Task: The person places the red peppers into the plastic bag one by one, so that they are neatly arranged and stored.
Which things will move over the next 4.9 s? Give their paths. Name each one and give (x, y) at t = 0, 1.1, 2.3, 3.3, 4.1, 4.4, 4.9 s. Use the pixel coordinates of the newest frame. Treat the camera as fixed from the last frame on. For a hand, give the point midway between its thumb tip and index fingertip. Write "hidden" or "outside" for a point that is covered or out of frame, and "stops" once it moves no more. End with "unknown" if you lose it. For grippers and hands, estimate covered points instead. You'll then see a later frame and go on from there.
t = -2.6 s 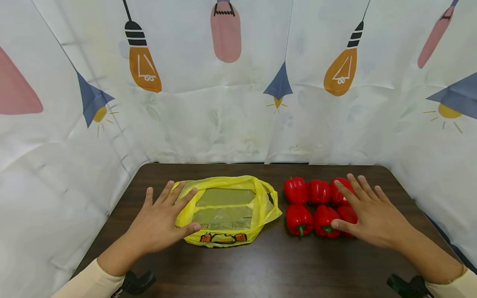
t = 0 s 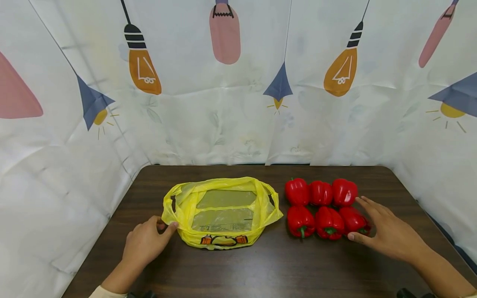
red bell pepper: (353, 222) (354, 222) (357, 225) (362, 218) (344, 207) (332, 199) (315, 198)
right hand: (349, 218) (350, 222) (354, 222) (363, 214) (342, 204) (331, 197) (313, 197)

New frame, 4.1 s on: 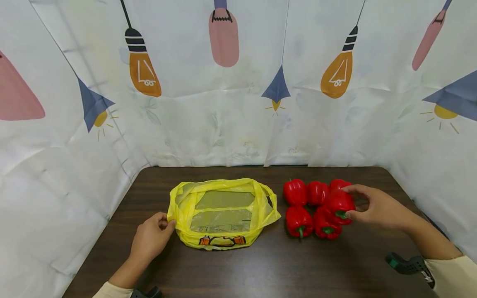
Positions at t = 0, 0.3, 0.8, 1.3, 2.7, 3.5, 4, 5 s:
red bell pepper: (340, 207) (328, 199) (312, 198) (299, 198) (265, 206) (251, 211) (247, 217) (246, 216)
right hand: (339, 204) (328, 198) (310, 198) (297, 198) (260, 204) (245, 210) (241, 216) (263, 205)

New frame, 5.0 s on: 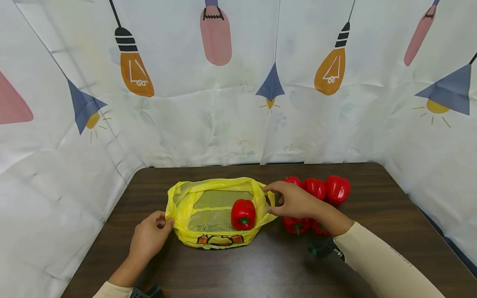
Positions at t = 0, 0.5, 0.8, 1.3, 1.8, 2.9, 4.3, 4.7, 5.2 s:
red bell pepper: (338, 189) (338, 189) (338, 189) (338, 189) (338, 189) (337, 190) (342, 186) (337, 180) (321, 176)
right hand: (259, 203) (278, 197) (289, 195) (306, 192) (320, 189) (333, 190) (340, 187) (336, 182) (319, 178)

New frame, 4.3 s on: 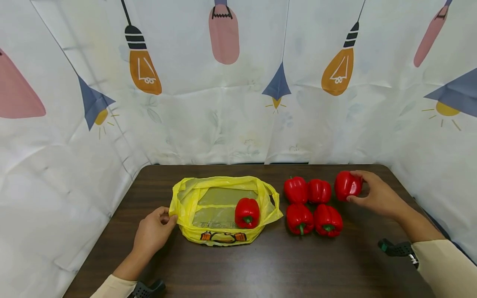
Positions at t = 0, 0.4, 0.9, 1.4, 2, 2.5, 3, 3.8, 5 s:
red bell pepper: (348, 186) (343, 180) (327, 176) (310, 176) (299, 173) (287, 174) (276, 175) (261, 177) (251, 182)
right hand: (345, 188) (341, 183) (324, 179) (307, 178) (295, 175) (282, 176) (270, 177) (254, 179) (243, 185)

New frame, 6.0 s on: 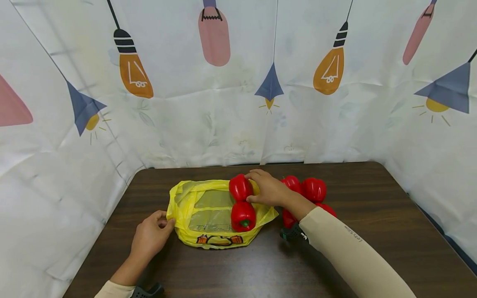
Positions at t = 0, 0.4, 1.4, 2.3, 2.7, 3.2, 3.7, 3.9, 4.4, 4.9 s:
red bell pepper: (328, 210) (328, 210) (328, 210) (328, 210) (328, 210) (328, 210) (328, 210) (322, 221) stops
right hand: (239, 190) (242, 190) (266, 197) (293, 209) (303, 213) (316, 216) (318, 219) stops

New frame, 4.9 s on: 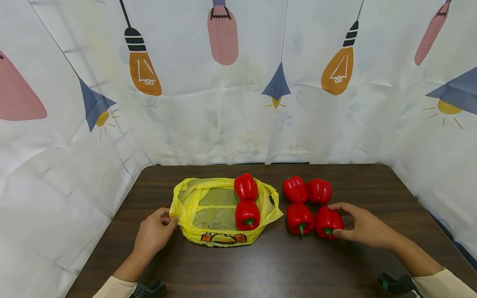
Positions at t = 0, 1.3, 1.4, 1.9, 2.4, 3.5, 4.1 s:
red bell pepper: (329, 223) (301, 205) (298, 204) (281, 202) (270, 202) (246, 203) (237, 202)
right hand: (325, 222) (299, 203) (296, 203) (277, 202) (264, 203) (240, 202) (231, 202)

